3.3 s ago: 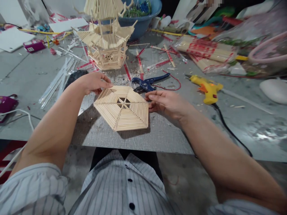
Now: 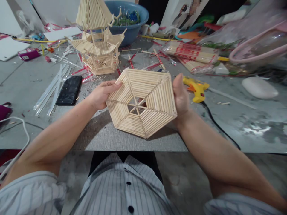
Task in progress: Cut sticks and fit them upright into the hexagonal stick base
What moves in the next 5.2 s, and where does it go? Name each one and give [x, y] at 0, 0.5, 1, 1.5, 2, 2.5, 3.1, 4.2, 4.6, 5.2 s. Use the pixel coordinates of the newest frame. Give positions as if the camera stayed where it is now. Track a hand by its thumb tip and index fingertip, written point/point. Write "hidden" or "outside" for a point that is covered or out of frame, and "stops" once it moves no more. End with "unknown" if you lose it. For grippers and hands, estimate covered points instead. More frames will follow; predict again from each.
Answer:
hexagonal stick base: [140, 104] [130, 73] [104, 41] [107, 41] [138, 76] [133, 72] [120, 40] [141, 72] [138, 74] [146, 91]
left hand: [122, 82]/[127, 85] [102, 65]/[113, 66] [76, 52]/[84, 42] [81, 52]/[90, 45] [110, 73]/[118, 73] [109, 73]/[115, 73] [97, 62]/[105, 63] [105, 71]/[109, 70] [121, 84]/[122, 84] [129, 95]/[129, 96]
right hand: [178, 70]/[147, 88] [173, 76]/[161, 94] [134, 114]/[141, 119] [138, 102]/[139, 97] [170, 76]/[157, 81] [161, 81]/[152, 96] [140, 127]/[149, 131] [162, 80]/[158, 74] [161, 80]/[157, 73] [157, 81]/[156, 78]

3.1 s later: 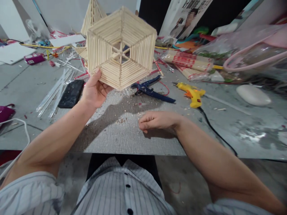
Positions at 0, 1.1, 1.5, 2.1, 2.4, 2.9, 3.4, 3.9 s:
hexagonal stick base: [121, 50] [141, 78] [137, 80] [145, 96] [142, 94] [127, 75] [136, 88] [131, 87]
left hand: [100, 68]/[107, 69] [107, 77]/[111, 76] [121, 89]/[122, 89] [129, 99]/[129, 100] [127, 95]/[127, 96] [114, 81]/[115, 81] [126, 95]/[123, 97] [121, 94]/[121, 95]
right hand: [138, 130]/[147, 134] [160, 86]/[156, 81] [159, 86]/[156, 80] [155, 87]/[154, 84] [184, 73]/[184, 78] [172, 57]/[171, 66] [117, 72]/[112, 74] [149, 38]/[146, 52]

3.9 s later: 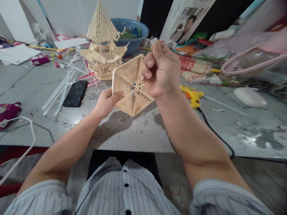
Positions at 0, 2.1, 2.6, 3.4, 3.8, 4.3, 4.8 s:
hexagonal stick base: [134, 87] [109, 62] [113, 63] [112, 61] [110, 61] [108, 62] [110, 66]
left hand: [124, 93]/[124, 95] [96, 74]/[98, 77] [100, 75]/[101, 77] [100, 77]/[101, 78] [99, 76]/[100, 77] [96, 74]/[97, 76] [96, 75]/[98, 78]

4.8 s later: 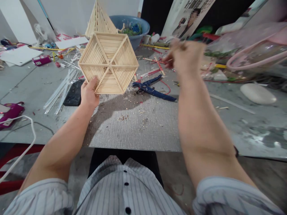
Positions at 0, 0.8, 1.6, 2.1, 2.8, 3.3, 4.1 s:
hexagonal stick base: [109, 64] [124, 71] [118, 67] [120, 68] [124, 71] [131, 72] [121, 69]
left hand: [95, 74]/[97, 76] [110, 83]/[110, 84] [105, 79]/[106, 80] [107, 80]/[108, 81] [109, 81]/[111, 81] [110, 85]/[110, 80] [106, 80]/[108, 79]
right hand: [178, 39]/[171, 53] [129, 71]/[133, 75] [128, 68]/[131, 75] [126, 68]/[127, 74] unknown

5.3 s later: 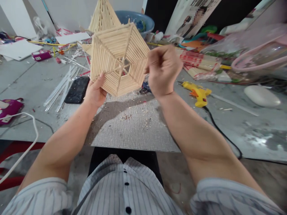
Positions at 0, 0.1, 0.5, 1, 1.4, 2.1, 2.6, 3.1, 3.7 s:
hexagonal stick base: [121, 62] [119, 57] [127, 63] [125, 70] [122, 86] [100, 69] [91, 66] [89, 65] hidden
left hand: [103, 72]/[105, 70] [99, 70]/[103, 70] [102, 71]/[111, 72] [101, 72]/[109, 73] [103, 77]/[109, 77] [75, 67]/[85, 60] [62, 69]/[77, 58] [59, 69]/[73, 58] unknown
right hand: [152, 47]/[149, 58] [175, 37]/[164, 55] [136, 74]/[129, 76] [144, 68]/[145, 73] [137, 74]/[137, 77] [126, 113]/[119, 107] [135, 161]/[118, 144] [111, 124]/[103, 113] [119, 112]/[112, 105]

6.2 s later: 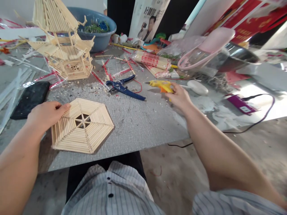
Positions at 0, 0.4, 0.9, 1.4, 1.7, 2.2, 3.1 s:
yellow hot glue gun: [159, 90] [161, 90] [141, 91] stops
stick pagoda model: [65, 41] [65, 41] [65, 41] [65, 41] [65, 41] [65, 41] [62, 46]
left hand: [69, 106]/[62, 112] [70, 106]/[64, 111] [92, 98]/[95, 94] [80, 91]/[81, 102] [57, 87]/[59, 96] [68, 98]/[70, 100] [68, 98]/[71, 100]

